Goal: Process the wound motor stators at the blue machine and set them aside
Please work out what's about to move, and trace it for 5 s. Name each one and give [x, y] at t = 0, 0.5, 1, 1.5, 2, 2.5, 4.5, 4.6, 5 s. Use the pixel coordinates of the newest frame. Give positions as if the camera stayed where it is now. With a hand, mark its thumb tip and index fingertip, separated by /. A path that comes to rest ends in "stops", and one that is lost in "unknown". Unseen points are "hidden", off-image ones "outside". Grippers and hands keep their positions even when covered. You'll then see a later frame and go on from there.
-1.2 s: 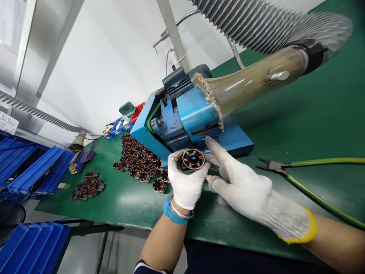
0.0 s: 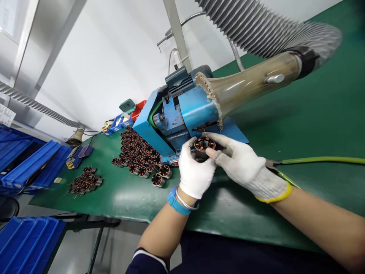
copper-wound motor stator: [204, 146] [203, 137] [204, 137] [200, 156] [195, 153] [203, 154] hidden hidden hidden
copper-wound motor stator: [157, 180] [157, 180] [157, 180] [157, 180] [157, 180] [157, 180] [159, 182] [159, 183] [193, 193]
left hand: [219, 154]/[198, 139] [223, 143]/[202, 133] [222, 141]/[202, 132] [221, 161]/[198, 147] [204, 160]/[191, 141] [217, 157]/[197, 149] [169, 195]/[158, 177] [169, 194]/[159, 177] [203, 202]/[192, 184]
right hand: [204, 148]/[201, 135] [202, 138]/[200, 131] [202, 138]/[200, 131] [197, 165]/[200, 142] [207, 160]/[209, 138] [218, 135]/[221, 134] [194, 189]/[195, 179] [194, 190]/[194, 180] [194, 199]/[186, 180]

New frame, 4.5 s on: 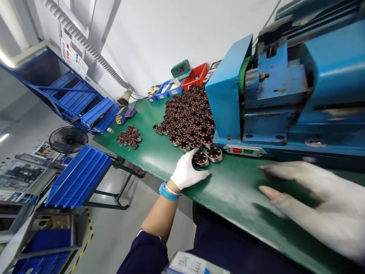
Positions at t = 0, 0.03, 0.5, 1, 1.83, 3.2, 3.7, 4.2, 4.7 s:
copper-wound motor stator: [200, 159] [200, 160] [252, 187] [282, 169] [359, 121] [305, 150] [299, 151] [332, 162] [345, 136]
left hand: [209, 175]/[200, 154] [209, 175]/[201, 154] [263, 202]/[252, 177] [285, 194]/[266, 143] outside/[355, 112] [312, 170]/[308, 136] [298, 167]/[295, 133] [333, 178]/[323, 145] outside/[347, 123]
right hand: [259, 184]/[261, 173] [257, 185]/[257, 174] [251, 193]/[244, 169] unknown

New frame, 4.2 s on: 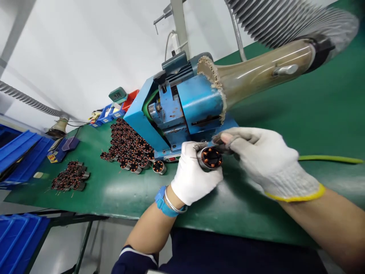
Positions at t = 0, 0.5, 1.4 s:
copper-wound motor stator: [210, 158] [209, 141] [209, 130]
left hand: [216, 166]/[204, 148] [230, 149]/[208, 133] [224, 136]/[207, 128]

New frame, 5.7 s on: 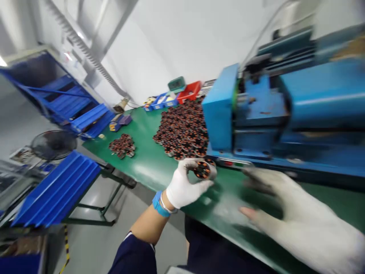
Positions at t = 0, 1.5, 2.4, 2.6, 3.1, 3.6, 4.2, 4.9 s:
copper-wound motor stator: [201, 170] [311, 168] [284, 170] [270, 165] [295, 172] [302, 151] [322, 137] [320, 148]
left hand: [208, 177]/[194, 163] [334, 185]/[302, 155] [300, 180]/[282, 155] [296, 174]/[269, 152] [321, 188]/[290, 155] [354, 166]/[298, 143] outside/[315, 138] outside/[316, 148]

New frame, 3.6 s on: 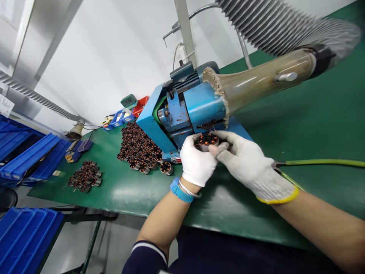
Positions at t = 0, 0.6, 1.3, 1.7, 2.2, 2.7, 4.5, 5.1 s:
copper-wound motor stator: [207, 142] [209, 131] [210, 139] [206, 144] [203, 133] [198, 160] hidden hidden
copper-wound motor stator: hidden hidden hidden hidden hidden hidden [161, 190] [218, 148]
left hand: [227, 144]/[205, 136] [231, 131]/[208, 132] [235, 139]/[209, 139] [230, 142]/[204, 140] [221, 133]/[199, 135] [227, 158]/[196, 154] [167, 199]/[156, 191] [247, 161]/[222, 142]
right hand: [207, 146]/[208, 134] [214, 136]/[209, 130] [213, 145]/[212, 134] [206, 147]/[209, 137] [206, 136]/[206, 131] [201, 169]/[203, 152] unknown

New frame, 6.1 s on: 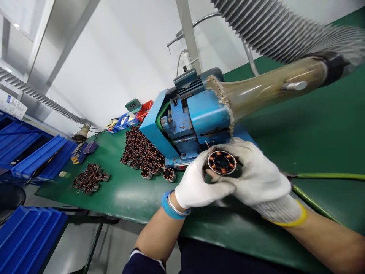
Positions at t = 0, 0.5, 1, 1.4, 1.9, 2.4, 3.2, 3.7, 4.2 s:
copper-wound motor stator: [221, 163] [210, 164] [205, 167] [204, 167] [209, 166] [214, 146] [216, 153] [207, 162] [209, 147]
left hand: [242, 187]/[225, 148] [224, 189]/[213, 149] [207, 180]/[210, 157] [206, 179]/[207, 157] [215, 179]/[210, 155] [235, 155]/[210, 139] [231, 161]/[211, 147] [224, 167]/[201, 155] [222, 151]/[207, 147]
right hand: [209, 168]/[210, 153] [212, 174]/[206, 144] [216, 159]/[215, 156] [215, 160]/[225, 169] [240, 139]/[241, 148] [215, 149]/[213, 139] [215, 155]/[214, 143] [238, 136]/[242, 143] [205, 146]/[203, 142]

